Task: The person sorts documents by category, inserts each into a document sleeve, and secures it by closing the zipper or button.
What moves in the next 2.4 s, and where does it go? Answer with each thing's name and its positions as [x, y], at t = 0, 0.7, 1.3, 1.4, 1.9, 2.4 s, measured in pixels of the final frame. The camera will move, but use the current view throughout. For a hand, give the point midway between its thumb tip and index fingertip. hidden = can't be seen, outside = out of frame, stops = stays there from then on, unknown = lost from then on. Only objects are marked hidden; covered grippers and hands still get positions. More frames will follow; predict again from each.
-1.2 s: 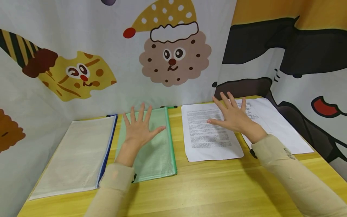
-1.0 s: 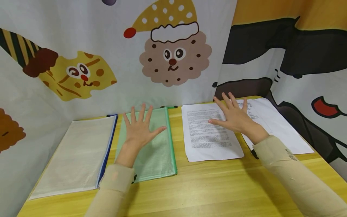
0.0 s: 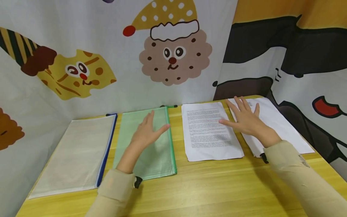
left hand: [161, 117] [170, 125] [171, 136] [172, 137] [171, 139] [168, 141]
right hand: [225, 110] [234, 113] [240, 117] [240, 118] [253, 121] [271, 119]

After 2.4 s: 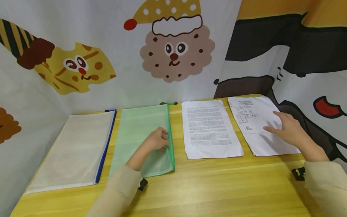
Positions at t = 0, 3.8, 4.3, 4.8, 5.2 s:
white paper with diagram: [265, 124] hidden hidden [242, 124] [224, 130]
left hand: [168, 139] [163, 141] stops

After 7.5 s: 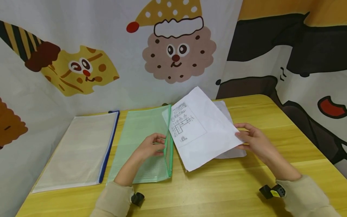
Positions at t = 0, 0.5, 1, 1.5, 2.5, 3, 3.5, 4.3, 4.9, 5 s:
white paper with diagram: [199, 129] [196, 129] [193, 131] [191, 131] [188, 131] [186, 132] [184, 133] [182, 136] stops
right hand: [235, 130] [231, 132] [226, 133] [223, 135] [218, 134] [212, 138] [208, 142] [209, 140] [208, 142] [208, 142]

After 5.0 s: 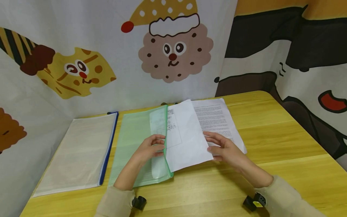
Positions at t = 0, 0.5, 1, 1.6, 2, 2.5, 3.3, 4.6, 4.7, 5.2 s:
white paper with diagram: [179, 136] [176, 137] [173, 138] [167, 138] [162, 139] [157, 140] [153, 141] [145, 143] [144, 143] [142, 143]
right hand: [207, 141] [203, 142] [198, 144] [191, 146] [186, 148] [181, 148] [176, 148] [169, 142] stops

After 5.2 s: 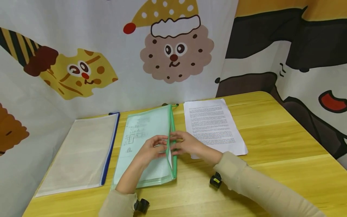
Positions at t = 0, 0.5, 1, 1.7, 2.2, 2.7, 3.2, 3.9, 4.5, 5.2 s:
left hand: [168, 142] [168, 143] [167, 143] [166, 143] [165, 145] [165, 145] [170, 137] [172, 121] stops
right hand: [171, 140] [175, 137] [178, 127] [174, 98] [172, 101] [170, 106] stops

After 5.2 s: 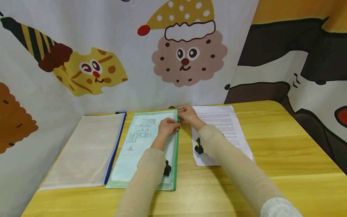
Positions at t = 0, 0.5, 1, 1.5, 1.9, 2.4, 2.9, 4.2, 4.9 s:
left hand: [180, 123] [180, 125] [180, 126] [180, 132] [176, 133] [175, 134] [174, 135] [173, 146] [171, 155]

